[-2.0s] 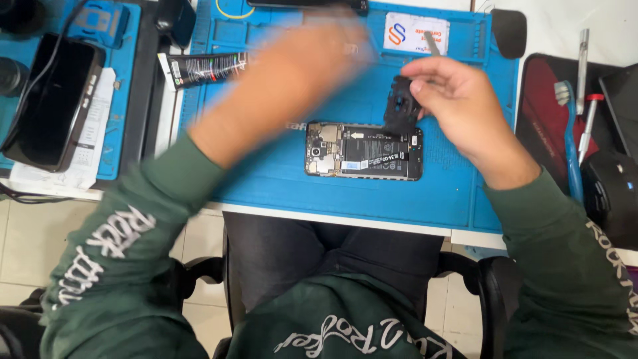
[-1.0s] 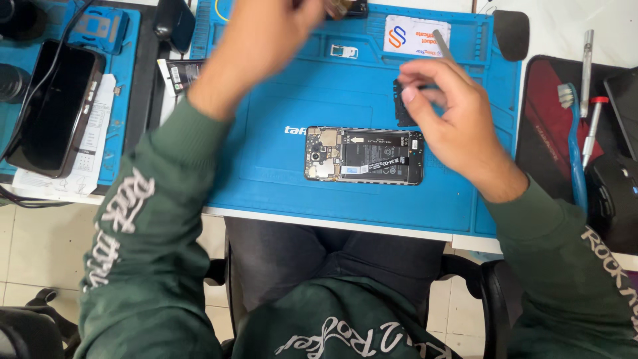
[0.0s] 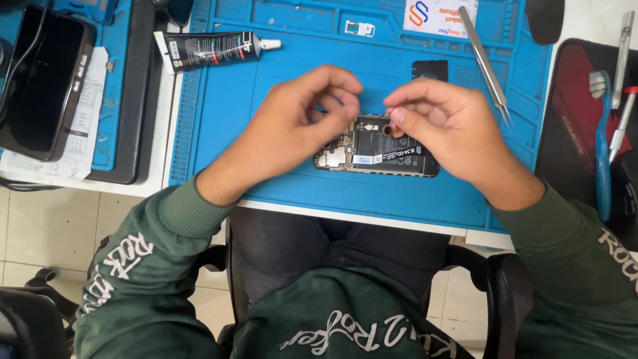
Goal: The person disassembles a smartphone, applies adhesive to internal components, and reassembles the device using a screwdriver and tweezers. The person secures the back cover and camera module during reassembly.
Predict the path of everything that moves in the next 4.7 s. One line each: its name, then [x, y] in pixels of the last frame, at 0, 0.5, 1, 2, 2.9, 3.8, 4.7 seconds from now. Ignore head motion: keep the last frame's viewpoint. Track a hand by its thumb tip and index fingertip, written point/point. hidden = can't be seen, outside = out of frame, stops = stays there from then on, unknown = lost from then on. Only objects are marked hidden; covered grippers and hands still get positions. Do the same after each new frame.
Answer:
black plastic camera and motherboard cover: [430, 74] [430, 74] [427, 90] [357, 147] [355, 149] [387, 140] [395, 124]
round fingerprint sensor with orange flex cable: [393, 128] [338, 115] [328, 134] [338, 154] [348, 151] [339, 168] [358, 149]
left hand: [351, 113]/[356, 94] [333, 111]/[347, 100] [324, 127]/[346, 121] [334, 157]/[346, 139] [335, 155]/[344, 138] [340, 158]/[349, 142] [342, 157]/[347, 120]
right hand: [396, 117]/[387, 103] [429, 108]/[430, 72] [428, 121]/[421, 60] [377, 132]/[371, 116] [374, 136]/[365, 122] [389, 122]/[384, 101] [369, 156]/[366, 135]

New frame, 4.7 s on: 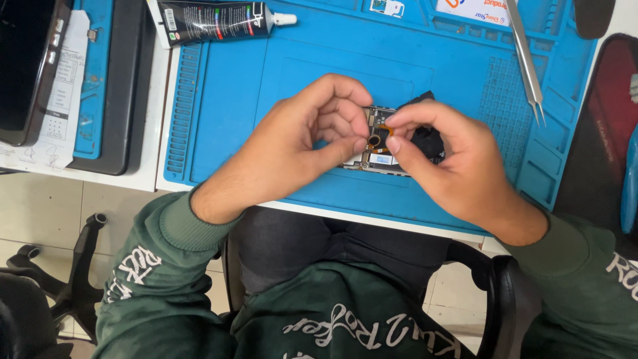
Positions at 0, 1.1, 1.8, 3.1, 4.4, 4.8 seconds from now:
left hand: [362, 148]/[372, 106] [371, 160]/[370, 134] [364, 152]/[365, 138] [378, 139]/[376, 115] [363, 161]/[363, 128] [364, 156]/[363, 144]
right hand: [391, 148]/[390, 125] [380, 158]/[384, 137] [382, 152]/[382, 135] [386, 180]/[381, 144] [382, 167]/[381, 152] [408, 166]/[396, 123]

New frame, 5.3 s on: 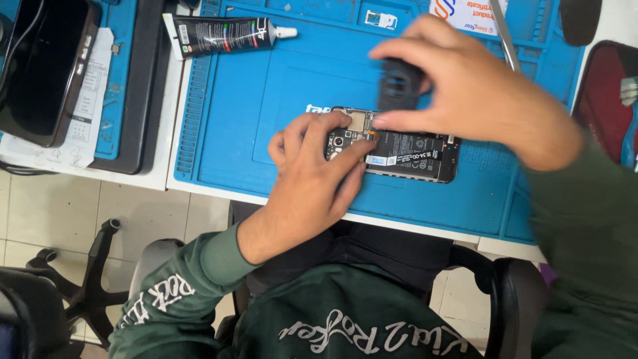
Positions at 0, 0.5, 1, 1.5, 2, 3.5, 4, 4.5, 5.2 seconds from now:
black plastic camera and motherboard cover: [400, 88] [343, 123] [348, 139] [347, 139] [347, 137] [349, 136] [348, 133] [347, 138] [354, 150]
round fingerprint sensor with orange flex cable: [371, 138] [370, 139] [371, 142] [371, 142] [371, 142] [371, 142] [371, 142] [374, 148] [382, 161]
opened smartphone with exposed battery: [393, 145] [393, 145] [393, 145] [393, 146] [393, 144] [396, 145] [394, 147] [398, 146] [403, 162]
left hand: [357, 171]/[369, 146] [363, 175]/[378, 147] [343, 175]/[349, 139] [337, 172]/[339, 140] [329, 162]/[336, 117] [331, 169]/[345, 127] [332, 168]/[344, 124] [335, 166]/[338, 116] [342, 175]/[349, 139]
right hand: [382, 124]/[378, 65] [344, 95]/[332, 91] [355, 112]/[344, 104] [361, 179]/[356, 107] [362, 181]/[357, 111] [365, 175]/[372, 117] [363, 187]/[369, 118] [361, 175]/[368, 113] [367, 136]/[356, 124]

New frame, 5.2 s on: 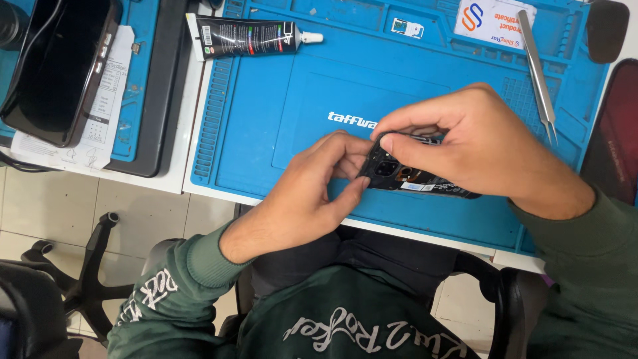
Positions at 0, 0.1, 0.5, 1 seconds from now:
left hand: [363, 185]/[374, 148] [364, 186]/[376, 152] [365, 182]/[378, 149] [370, 163]/[367, 153]
right hand: [392, 146]/[380, 134] [393, 143]/[381, 131] [397, 136]/[381, 126] [409, 143]/[385, 135]

